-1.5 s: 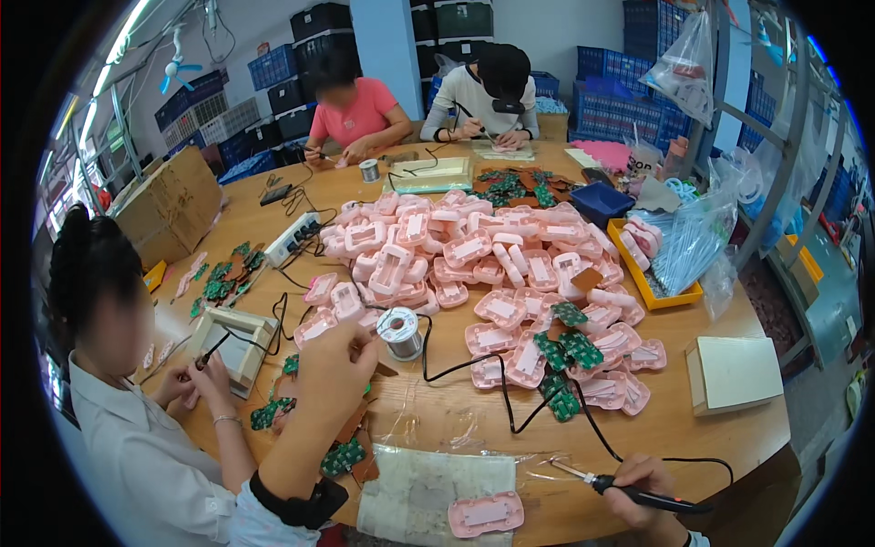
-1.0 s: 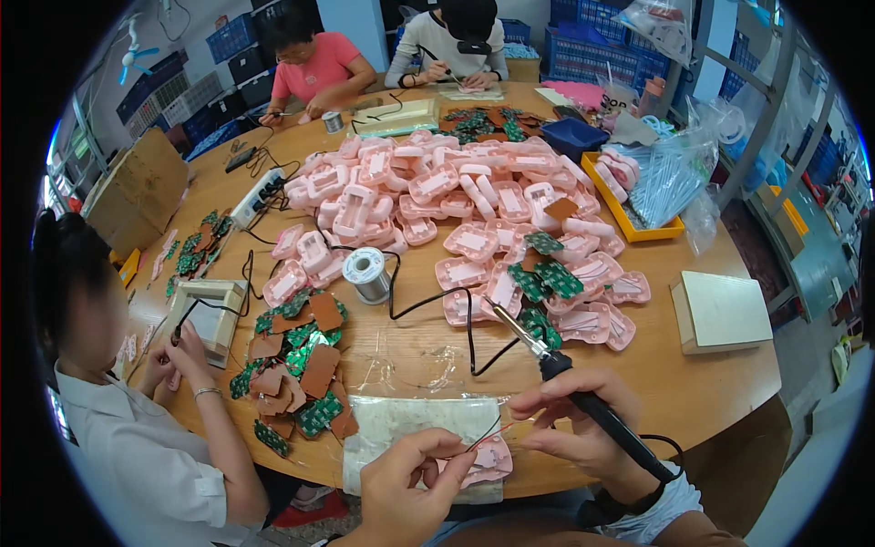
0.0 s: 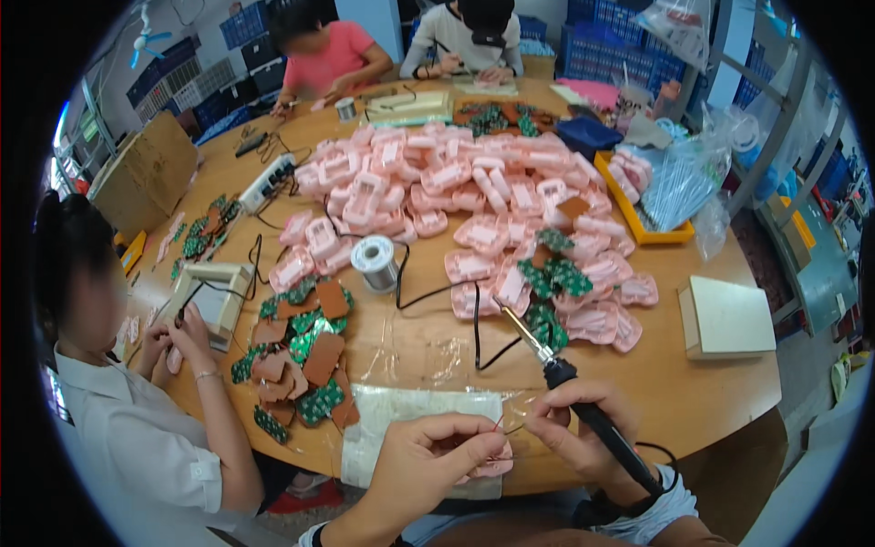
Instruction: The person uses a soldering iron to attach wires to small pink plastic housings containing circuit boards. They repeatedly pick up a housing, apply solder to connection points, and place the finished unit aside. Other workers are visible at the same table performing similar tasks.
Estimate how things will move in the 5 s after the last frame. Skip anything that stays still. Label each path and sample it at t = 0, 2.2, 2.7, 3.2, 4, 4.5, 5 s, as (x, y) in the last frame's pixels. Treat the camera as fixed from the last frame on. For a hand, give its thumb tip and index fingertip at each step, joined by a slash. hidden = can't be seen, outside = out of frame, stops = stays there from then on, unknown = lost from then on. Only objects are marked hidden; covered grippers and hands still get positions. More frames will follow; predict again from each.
black soldering iron: (570, 386) (597, 474) (596, 467) (582, 471) (604, 460) (618, 453) (608, 444)
pink plastic housing: (485, 461) (487, 447) (496, 450) (497, 452) (497, 456) (474, 411) (588, 273)
green circuit board with wires: (458, 446) (434, 461) hidden hidden hidden (431, 444) (544, 268)
left hand: (493, 442)/(495, 434) (487, 469)/(484, 463) (496, 461)/(490, 459) (496, 462)/(489, 462) (496, 461)/(489, 464) (470, 432)/(467, 390) (462, 244)/(486, 223)
right hand: (527, 427)/(545, 396) (588, 490)/(604, 471) (586, 483)/(604, 459) (574, 486)/(589, 468) (597, 471)/(615, 453) (609, 465)/(630, 446) (601, 454)/(618, 440)

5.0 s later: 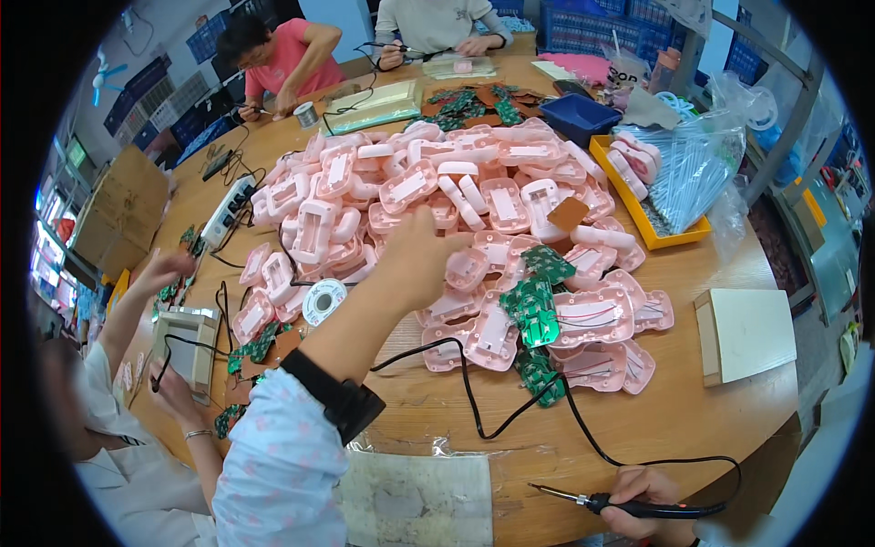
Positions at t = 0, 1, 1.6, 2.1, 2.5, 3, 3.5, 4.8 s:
black soldering iron: (608, 505) (612, 509) (583, 533) (565, 533) (567, 531) (563, 534) (579, 535) (613, 498)
left hand: (435, 271)/(462, 242) (436, 430)/(432, 417) (469, 518)/(461, 514) (468, 518)/(460, 517) (470, 517)/(464, 516) (469, 515)/(461, 513) (473, 522)/(467, 519) (320, 433)/(299, 411)
right hand: (601, 513)/(620, 502) (609, 519)/(632, 502) (574, 546)/(595, 528) outside/(567, 537) (557, 546)/(567, 535) outside/(565, 538) outside/(582, 536) (607, 513)/(636, 494)

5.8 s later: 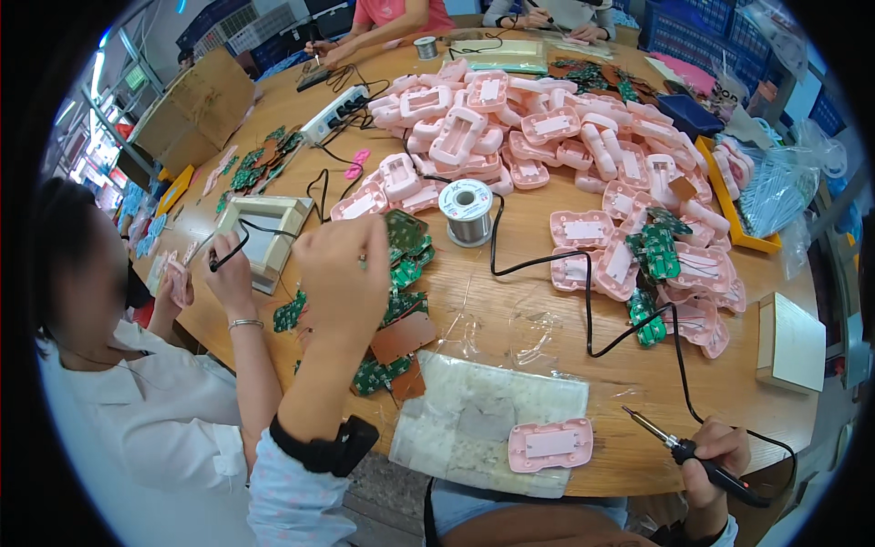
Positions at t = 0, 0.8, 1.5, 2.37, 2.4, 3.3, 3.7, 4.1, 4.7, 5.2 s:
black soldering iron: (689, 454) (672, 380) (679, 389) (679, 488) (679, 489) (662, 471) (636, 496) (630, 499) (646, 490) (638, 488)
pink plastic housing: (551, 444) (551, 444) hidden (567, 451) (569, 450) (548, 451) stops
green circuit board with wires: (402, 232) (507, 410) (586, 428) (528, 452) (529, 453) hidden hidden hidden hidden hidden
left hand: (389, 228)/(384, 234) (445, 404)/(460, 398) (605, 465)/(609, 427) (566, 458)/(563, 451) (566, 458)/(563, 451) (548, 464)/(548, 457) (549, 466)/(549, 460) (549, 466)/(548, 458) stops
right hand: (685, 461)/(709, 447) (612, 431)/(660, 391) (632, 429)/(678, 404) (672, 504)/(700, 480) (669, 510)/(696, 486) (644, 494)/(675, 468) (622, 512)/(648, 494) (618, 517)/(639, 500) (631, 506)/(656, 490) (624, 504)/(647, 488)

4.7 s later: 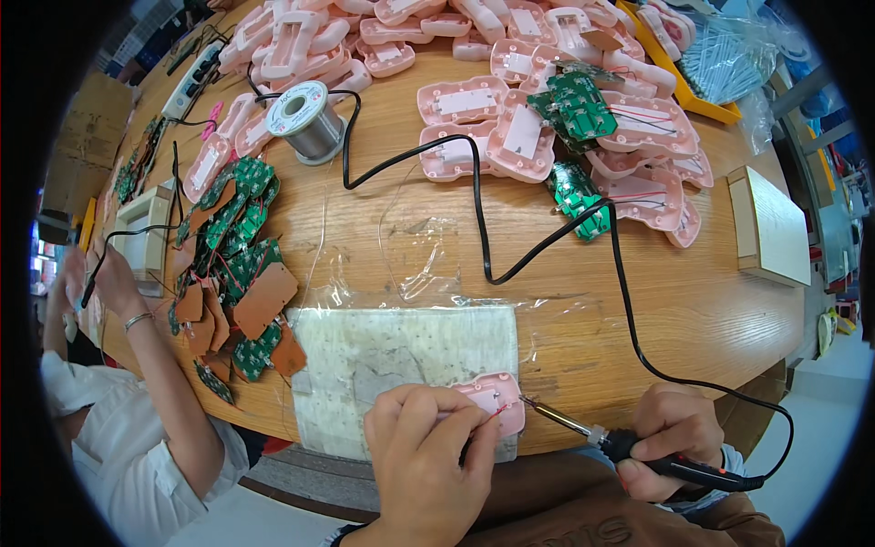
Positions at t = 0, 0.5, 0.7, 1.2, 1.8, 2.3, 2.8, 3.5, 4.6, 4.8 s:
black soldering iron: (626, 447) (614, 445) (606, 444) (615, 440) (657, 418) (666, 399) (675, 373) (673, 388) (643, 322) (649, 316)
pink plastic housing: (483, 405) (489, 406) (489, 405) (490, 405) (475, 409) (648, 104) (645, 82) stops
green circuit board with wires: hidden hidden hidden hidden (471, 449) (612, 168) (644, 138) stops
pink plastic housing: hidden hidden hidden hidden hidden hidden (437, 22) (471, 389) hidden hidden
left hand: (485, 425)/(479, 421) (483, 419)/(484, 412) (485, 417)/(478, 420) (483, 419)/(479, 423) (484, 434)/(455, 410) (591, 78)/outside (407, 58)/(404, 54) (471, 444)/(456, 373) (537, 430)/(548, 395) (537, 449)/(537, 414)
right hand: (610, 469)/(640, 448) (600, 467)/(627, 448) (592, 466)/(617, 446) (602, 462)/(626, 447) (639, 441)/(666, 425) (654, 412)/(684, 396) (664, 393)/(691, 372) (666, 405)/(693, 389) (571, 388)/(617, 350) (593, 382)/(641, 344)

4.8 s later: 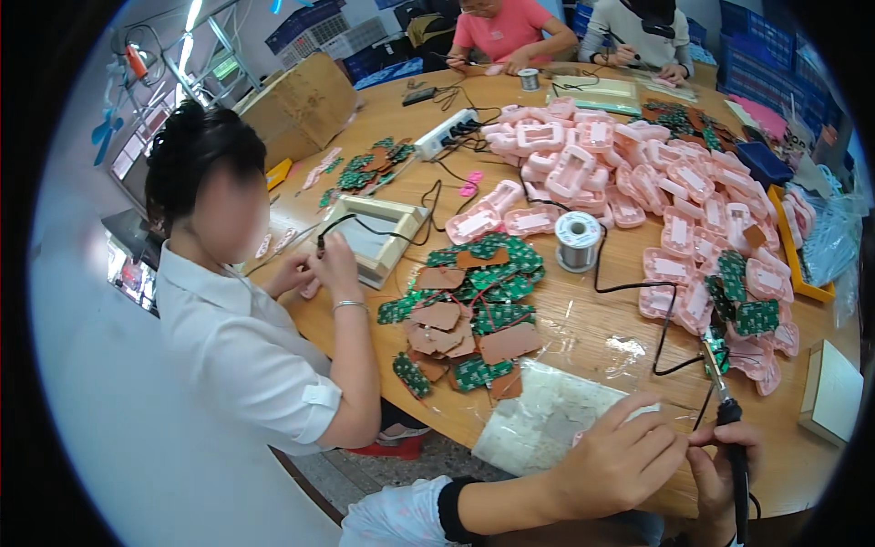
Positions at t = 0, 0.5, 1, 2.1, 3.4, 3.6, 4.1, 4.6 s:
black soldering iron: (730, 417) (741, 418) (738, 432) (680, 491) (724, 464) (723, 458) (722, 455) (720, 463)
left hand: (664, 463)/(674, 438) (675, 465)/(682, 446) (542, 431)/(552, 419) (613, 458)/(612, 453) (572, 302)/(563, 285) (529, 241)/(521, 235) (518, 271)/(524, 257) (495, 265)/(491, 245)
right hand: (689, 455)/(722, 430) (712, 443)/(735, 432) (727, 475)/(755, 418) (669, 507)/(690, 490) (715, 477)/(737, 461) (715, 473)/(738, 459) (719, 465)/(739, 453) (714, 476)/(736, 461)

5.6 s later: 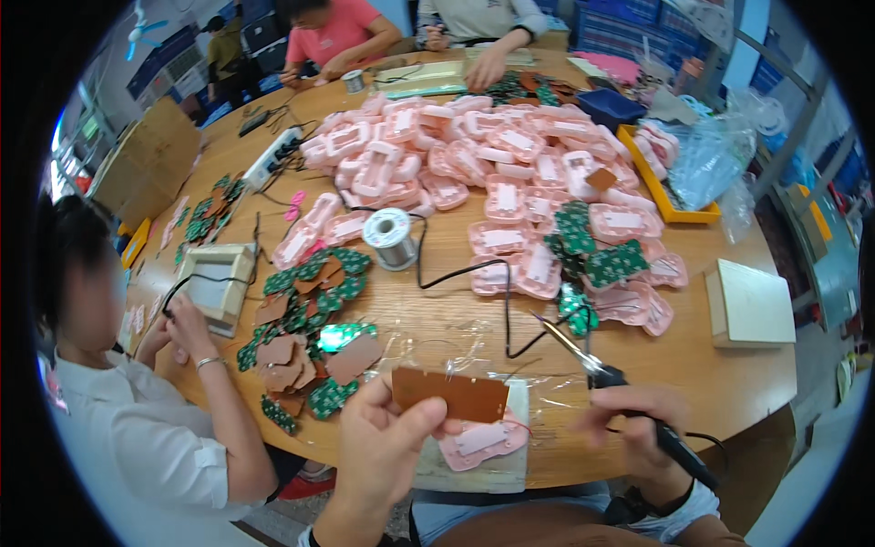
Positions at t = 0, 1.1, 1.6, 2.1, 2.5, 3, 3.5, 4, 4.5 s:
black soldering iron: (614, 386) (622, 354) (631, 363) (630, 386) (603, 392) (595, 389) (607, 364) (625, 364) (600, 355)
green circuit board with wires: (450, 395) (549, 485) (533, 471) (517, 456) (506, 461) (477, 470) (453, 411) (449, 450) (486, 446)
left hand: (434, 403)/(430, 373) (510, 510)/(518, 510) (518, 480)/(534, 447) (558, 440)/(562, 422) (544, 440)/(541, 431) (514, 452)/(507, 448) (479, 409)/(479, 410) (493, 426)/(484, 428) (525, 426)/(519, 422)
right hand: (595, 458)/(600, 395) (587, 403)/(611, 367) (591, 422)/(621, 384) (578, 434)/(613, 413) (559, 434)/(587, 414) (553, 430)/(570, 405) (587, 383)/(615, 345) (622, 399)/(597, 360) (541, 418)/(571, 382)

